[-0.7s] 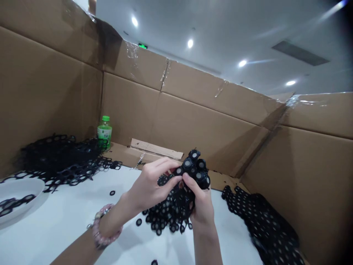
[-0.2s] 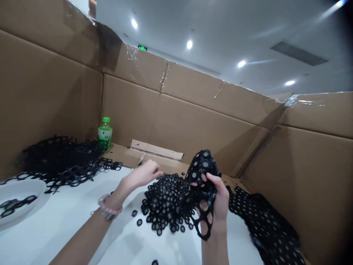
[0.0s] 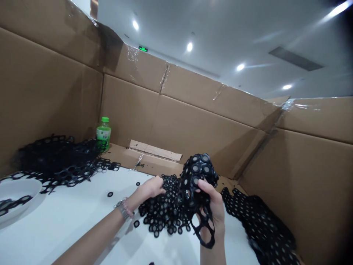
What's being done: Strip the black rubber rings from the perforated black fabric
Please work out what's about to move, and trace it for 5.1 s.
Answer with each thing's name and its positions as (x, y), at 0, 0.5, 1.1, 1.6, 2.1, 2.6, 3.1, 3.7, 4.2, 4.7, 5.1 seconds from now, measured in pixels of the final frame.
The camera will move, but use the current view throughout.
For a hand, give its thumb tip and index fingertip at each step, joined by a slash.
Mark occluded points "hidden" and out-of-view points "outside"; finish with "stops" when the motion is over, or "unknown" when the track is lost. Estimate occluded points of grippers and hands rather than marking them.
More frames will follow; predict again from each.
perforated black rubber sheet: (199, 187) (194, 184) (192, 183) (191, 183) (217, 191) (212, 194) (214, 193) (207, 190) (188, 177) (192, 174) (196, 175)
left hand: (165, 189)/(161, 190) (190, 199)/(170, 193) (165, 172)/(161, 181) (177, 177)/(171, 171) (175, 172)/(168, 183) (178, 177)/(171, 186) (187, 190)/(184, 198) (179, 176)/(180, 183) (175, 172)/(171, 180) (179, 177)/(174, 165) (171, 164)/(171, 169)
right hand: (197, 181)/(198, 181) (186, 186)/(186, 179) unknown

